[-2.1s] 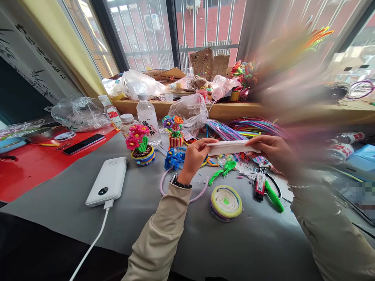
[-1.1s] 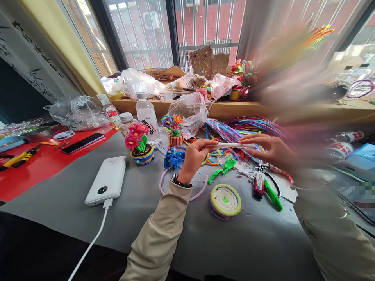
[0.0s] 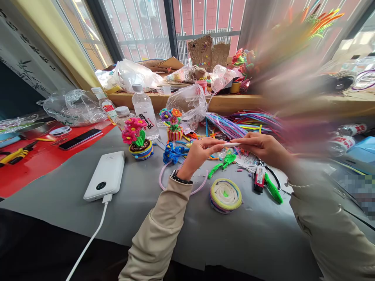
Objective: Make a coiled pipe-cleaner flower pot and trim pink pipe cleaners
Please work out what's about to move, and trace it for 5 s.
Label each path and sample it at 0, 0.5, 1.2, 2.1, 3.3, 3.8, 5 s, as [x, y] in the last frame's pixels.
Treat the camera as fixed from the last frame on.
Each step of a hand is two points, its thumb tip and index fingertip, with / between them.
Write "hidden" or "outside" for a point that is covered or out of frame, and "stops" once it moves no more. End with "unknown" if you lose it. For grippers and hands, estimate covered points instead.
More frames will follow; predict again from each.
white folded tissue strip: [231, 144] [228, 159] [235, 174] [236, 185] [233, 184] [236, 183] [226, 184]
coiled yellow and purple pipe-cleaner pot: [226, 195] [226, 195] [226, 195] [236, 196] [238, 196] [239, 197] [235, 194]
left hand: [224, 148]/[227, 144] [231, 168]/[226, 159] [218, 193]/[226, 195] [229, 199]/[232, 188] [226, 192]/[235, 193] [222, 197]/[236, 196] [237, 188]/[231, 187]
right hand: [239, 146]/[230, 142] [235, 162]/[233, 162] [246, 173]/[244, 176] [244, 183]/[243, 187] [238, 187]/[244, 191] [240, 182]/[239, 181] [235, 189]/[241, 193]

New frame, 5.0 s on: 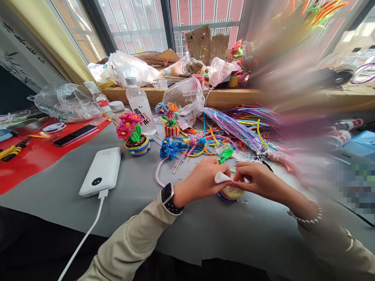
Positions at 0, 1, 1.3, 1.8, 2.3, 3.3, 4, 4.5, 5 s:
white folded tissue strip: [223, 179] [221, 179] [223, 173] [227, 171] [230, 173] [237, 167] [230, 171] [228, 168] [236, 166]
coiled yellow and purple pipe-cleaner pot: [230, 188] [228, 188] [229, 187] [230, 186] [230, 186] [232, 181] [232, 176] stops
left hand: [233, 183]/[227, 182] [230, 182]/[228, 183] [229, 178]/[229, 180] [227, 173]/[228, 169] [228, 172]/[229, 172] [226, 181]/[225, 182] [230, 184]/[228, 182] [229, 182]/[228, 178] [224, 172]/[230, 175]
right hand: [231, 183]/[237, 187] [234, 183]/[235, 189] [237, 183]/[235, 191] [232, 177]/[232, 179] [233, 180]/[229, 178] [234, 172]/[231, 168] [235, 169]/[233, 172] [235, 167]/[231, 167] [244, 163]/[231, 167]

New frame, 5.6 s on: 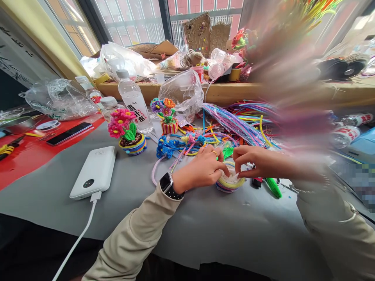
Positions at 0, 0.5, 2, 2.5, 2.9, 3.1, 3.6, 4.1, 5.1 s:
white folded tissue strip: [236, 169] [230, 167] [233, 161] [234, 155] [235, 158] [242, 171] [242, 177] stops
left hand: [220, 170]/[230, 176] [221, 171]/[231, 175] [233, 171]/[230, 160] [230, 162]/[228, 156] [238, 184]/[232, 180] [232, 178]/[224, 179] [235, 156]/[236, 154] [237, 159]/[237, 159] [236, 157]/[233, 158]
right hand: [237, 175]/[238, 176] [234, 176]/[236, 178] [240, 153]/[236, 154] [246, 148]/[239, 142] [273, 151]/[271, 152] [274, 155]/[273, 156] [258, 175]/[252, 167] [260, 176]/[263, 177] [258, 163]/[254, 151]

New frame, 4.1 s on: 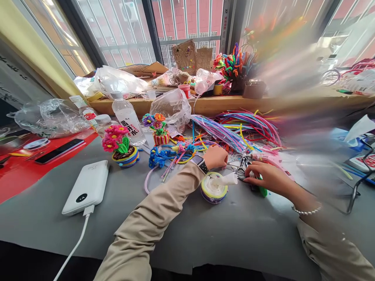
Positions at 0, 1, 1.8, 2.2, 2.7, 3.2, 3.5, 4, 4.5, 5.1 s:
white folded tissue strip: [227, 180] [227, 180] [227, 180] [225, 173] [216, 163] [215, 161] [217, 165] stops
small metal scissors: [236, 168] [229, 161] [242, 161] [251, 164] [238, 182] [230, 175] [238, 180] [236, 184] [232, 185] [231, 183]
left hand: [224, 164]/[225, 164] [220, 162]/[219, 163] [221, 160]/[217, 147] [232, 180]/[224, 178] [220, 166]/[217, 168] [218, 164]/[216, 166] [221, 167]/[217, 170] stops
right hand: [245, 178]/[248, 178] [239, 166]/[235, 156] [244, 163]/[248, 158] [253, 174]/[266, 181] [245, 195]/[256, 191] [239, 183]/[246, 183] [245, 188]/[256, 189] [239, 203]/[255, 193] [235, 200]/[257, 192] [236, 192]/[255, 191]

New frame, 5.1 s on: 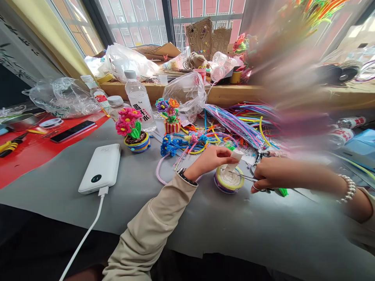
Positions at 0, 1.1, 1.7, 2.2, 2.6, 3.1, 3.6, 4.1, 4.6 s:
white folded tissue strip: [234, 159] [227, 156] [227, 156] [227, 156] [227, 155] [227, 155] [227, 155] [210, 136] [155, 136]
small metal scissors: [247, 178] [246, 177] [243, 174] [244, 173] [244, 173] [242, 173] [239, 173] [247, 166] [254, 167]
left hand: [240, 162]/[231, 165] [234, 157]/[230, 156] [232, 157]/[230, 155] [233, 164]/[230, 159] [233, 162]/[230, 159] [233, 162]/[230, 158] [234, 162]/[230, 159] [216, 143]/[214, 140] [157, 142]/[154, 143]
right hand: [251, 188]/[274, 188] [251, 189]/[273, 189] [247, 183]/[262, 184] [248, 182]/[267, 183] [247, 187]/[266, 182] [243, 189]/[266, 184] [242, 184]/[258, 181] [247, 175]/[268, 179] [249, 164]/[260, 170]

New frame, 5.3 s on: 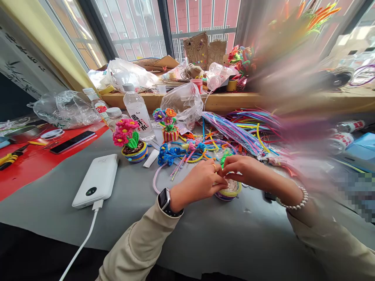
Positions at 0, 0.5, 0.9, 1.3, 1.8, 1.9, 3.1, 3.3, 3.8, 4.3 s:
left hand: [227, 187]/[228, 187] [225, 186]/[222, 188] [224, 187]/[222, 188] [224, 185]/[221, 187] [204, 151]/[206, 156] [203, 152]/[206, 156] [176, 144]/[176, 137] [155, 140]/[154, 132] [177, 154]/[179, 150] [184, 152]/[185, 153]
right hand: [226, 178]/[225, 181] [228, 180]/[228, 181] [229, 177]/[229, 181] [228, 177]/[228, 182] [229, 182]/[232, 189] [230, 181]/[233, 188] [231, 179]/[229, 183] [229, 179]/[231, 183] [232, 179]/[233, 183] [232, 180]/[234, 184]

